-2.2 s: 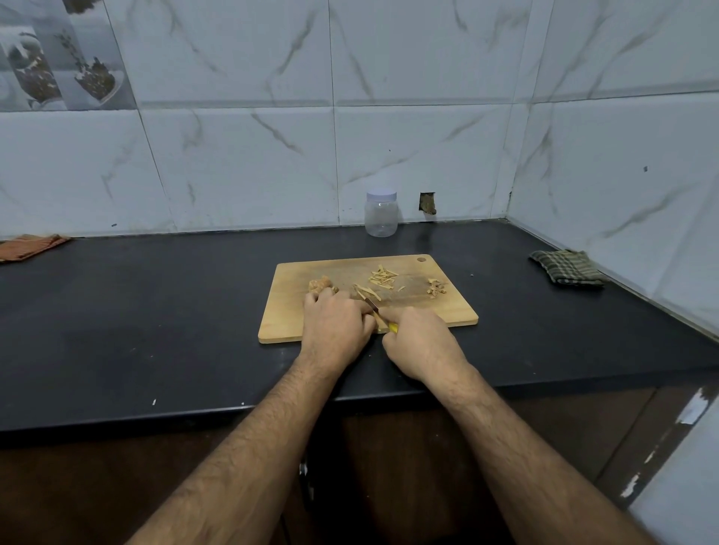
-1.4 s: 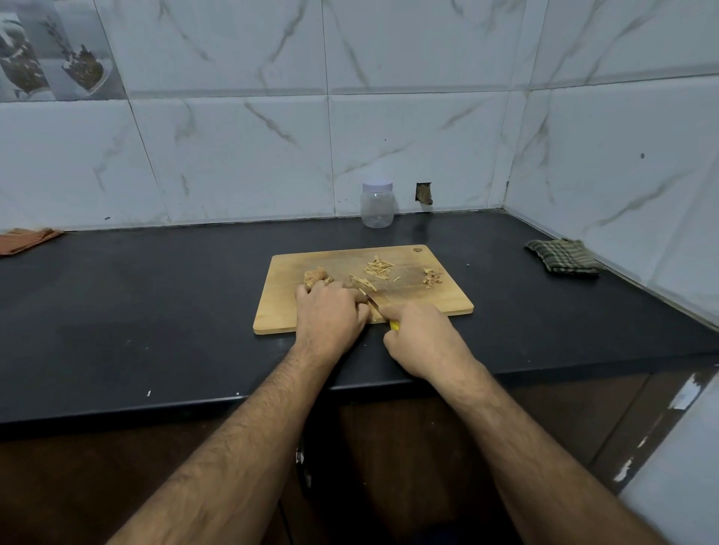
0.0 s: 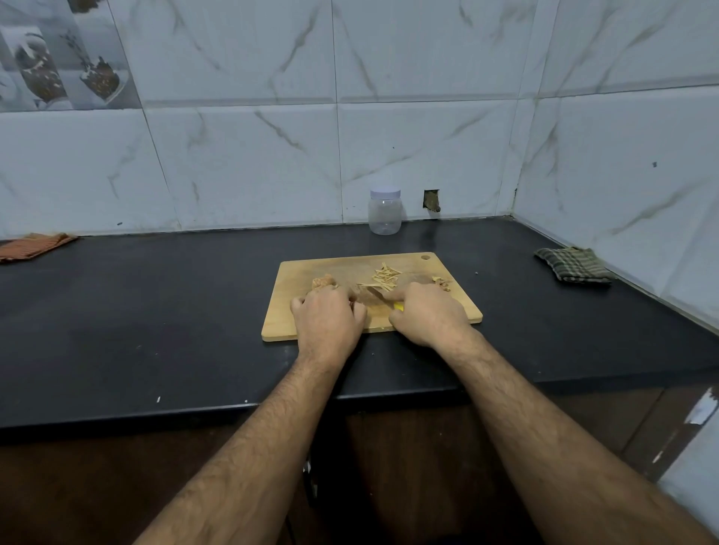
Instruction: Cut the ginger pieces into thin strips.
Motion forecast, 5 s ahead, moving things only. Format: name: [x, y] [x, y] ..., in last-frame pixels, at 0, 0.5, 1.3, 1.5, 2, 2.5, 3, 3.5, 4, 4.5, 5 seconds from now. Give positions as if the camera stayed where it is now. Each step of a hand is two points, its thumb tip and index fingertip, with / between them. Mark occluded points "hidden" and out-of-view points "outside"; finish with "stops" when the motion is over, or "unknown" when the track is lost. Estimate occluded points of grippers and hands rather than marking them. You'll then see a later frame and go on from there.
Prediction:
yellow-handled knife: [389, 302] [382, 319] [382, 297] [382, 297] [388, 297] [389, 297] [390, 297] [398, 310] [397, 315] [394, 310] [392, 312]
pale ginger slice: hidden [348, 296] [346, 295] [347, 296] [348, 291] [349, 290] [351, 282] [372, 306] [376, 306] stops
left hand: [352, 299]/[353, 302] [345, 293]/[345, 291] [341, 298]/[340, 294] [332, 298]/[335, 292] [348, 292]/[339, 297] [356, 297]/[341, 298] [357, 288]/[342, 297] [375, 298]/[360, 312] [377, 309]/[368, 300] [381, 312]/[373, 298] [383, 311]/[374, 294]
right hand: [399, 309]/[383, 290] [390, 328]/[373, 304] [392, 306]/[376, 285] [390, 307]/[379, 284] [392, 307]/[385, 278] [394, 307]/[387, 278] [393, 307]/[387, 277] [404, 325]/[390, 300] [403, 326]/[389, 300] [398, 321]/[389, 293] [396, 321]/[387, 295]

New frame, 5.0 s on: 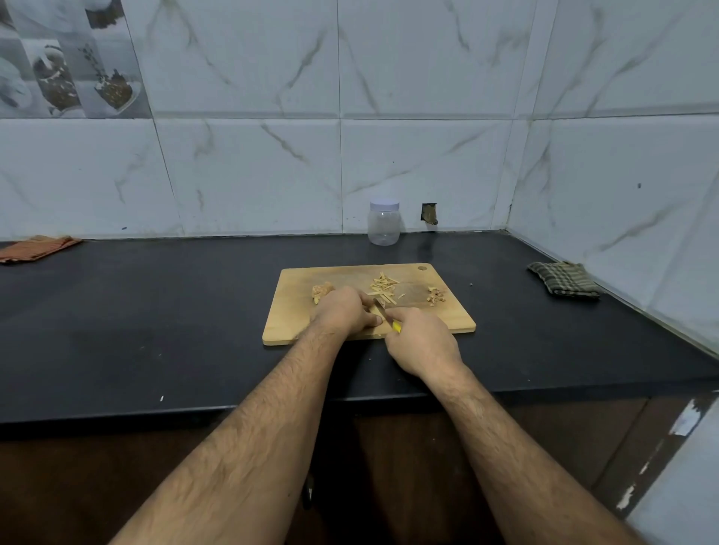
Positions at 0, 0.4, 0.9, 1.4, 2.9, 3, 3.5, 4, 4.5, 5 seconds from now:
yellow-handled knife: [389, 319] [389, 320] [394, 327] [402, 333] [401, 333] [401, 330] [388, 323] [387, 324] [401, 335] [388, 322]
right hand: [393, 329]/[385, 303] [393, 329]/[383, 303] [401, 338]/[384, 317] [412, 349]/[401, 321] [410, 348]/[399, 320] [409, 344]/[397, 317] [393, 331]/[382, 306] [392, 333]/[377, 310] [410, 349]/[397, 321] [393, 330]/[383, 305]

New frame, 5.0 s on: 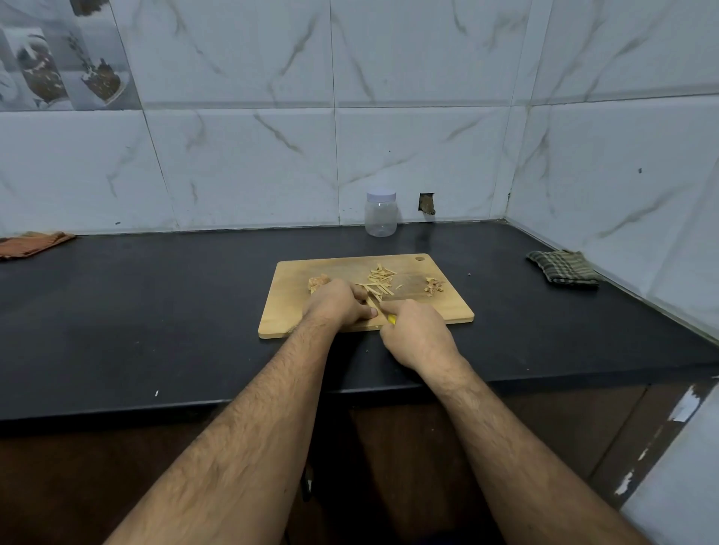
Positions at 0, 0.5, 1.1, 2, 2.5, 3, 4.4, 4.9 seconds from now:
yellow-handled knife: [385, 314] [382, 314] [393, 322] [397, 322] [386, 314] [388, 312] [395, 325] [396, 318]
right hand: [391, 322]/[379, 297] [387, 321]/[373, 302] [399, 334]/[388, 307] [408, 337]/[395, 310] [392, 324]/[379, 298] [392, 321]/[382, 297] [404, 339]/[386, 318] [405, 329]/[390, 302]

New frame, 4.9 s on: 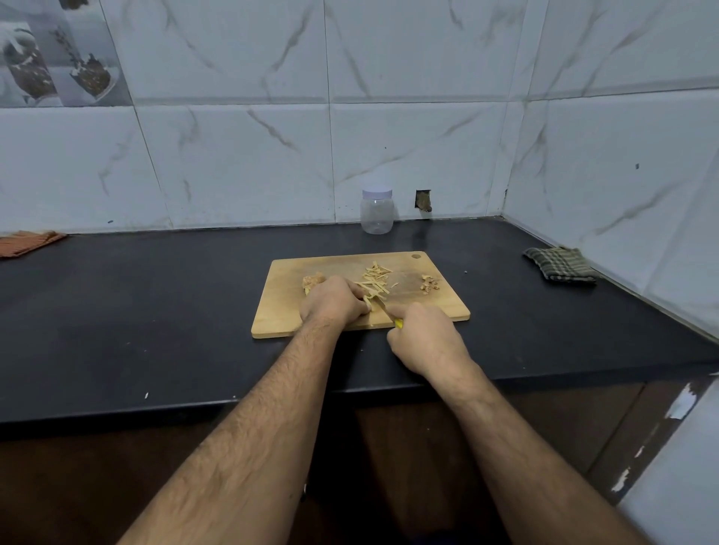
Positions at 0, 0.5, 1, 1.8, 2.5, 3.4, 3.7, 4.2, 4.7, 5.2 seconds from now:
yellow-handled knife: [391, 317] [393, 300] [394, 315] [388, 315] [381, 311] [386, 323] [390, 326] [381, 314] [377, 312] [389, 326]
right hand: [399, 327]/[385, 300] [399, 310]/[390, 283] [399, 326]/[388, 297] [394, 325]/[382, 297] [383, 317]/[373, 295] [394, 336]/[378, 314] [401, 341]/[384, 318] [385, 322]/[374, 297] [383, 321]/[367, 297] [398, 340]/[380, 317]

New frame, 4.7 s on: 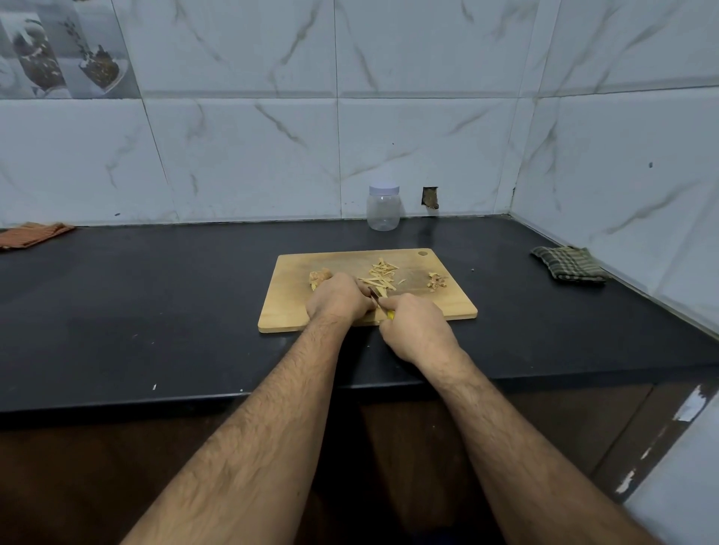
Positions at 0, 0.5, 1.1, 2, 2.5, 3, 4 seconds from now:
yellow-handled knife: [384, 309] [396, 323] [393, 311] [385, 310] [391, 318] [399, 325] [399, 302]
left hand: [376, 298]/[374, 294] [373, 299]/[371, 293] [374, 299]/[371, 294] [373, 298]/[371, 292] [374, 298]/[374, 294] [374, 297]/[372, 294] [353, 299]/[362, 296]
right hand: [390, 317]/[374, 293] [405, 337]/[386, 313] [399, 321]/[386, 294] [389, 319]/[376, 294] [400, 332]/[381, 304] [410, 339]/[391, 314] [409, 313]/[393, 291]

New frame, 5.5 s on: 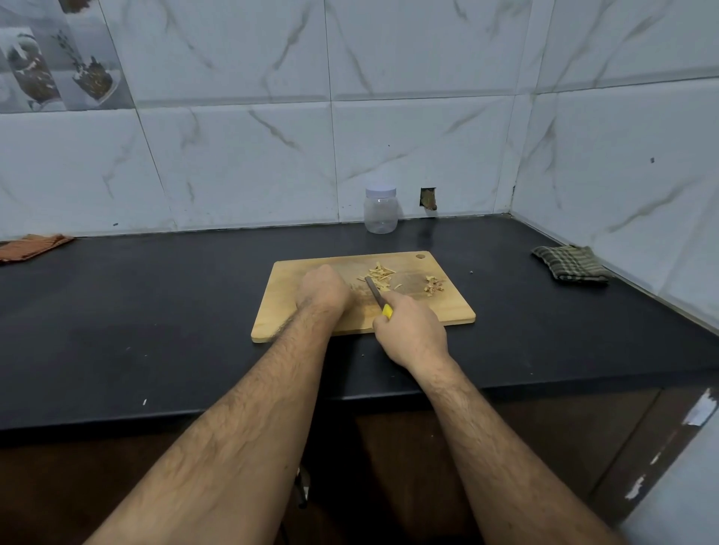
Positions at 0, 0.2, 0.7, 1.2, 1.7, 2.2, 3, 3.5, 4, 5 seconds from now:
yellow-handled knife: [381, 300] [381, 300] [382, 300] [388, 305] [385, 312] [386, 310] [382, 313] [394, 322] [385, 312] [392, 321]
pale ginger slice: hidden [348, 289] [347, 288] [368, 304] stops
left hand: [338, 290]/[334, 292] [350, 297]/[337, 290] [352, 295]/[339, 286] [366, 300]/[357, 301] [370, 316]/[364, 308] [373, 312]/[377, 303] [370, 307]/[372, 305] stops
right hand: [384, 312]/[379, 295] [385, 313]/[380, 292] [384, 312]/[380, 289] [395, 321]/[380, 290] [399, 327]/[379, 297] [399, 327]/[380, 304] [397, 329]/[376, 308] [411, 346]/[391, 321] [397, 328]/[379, 300] [410, 344]/[392, 323]

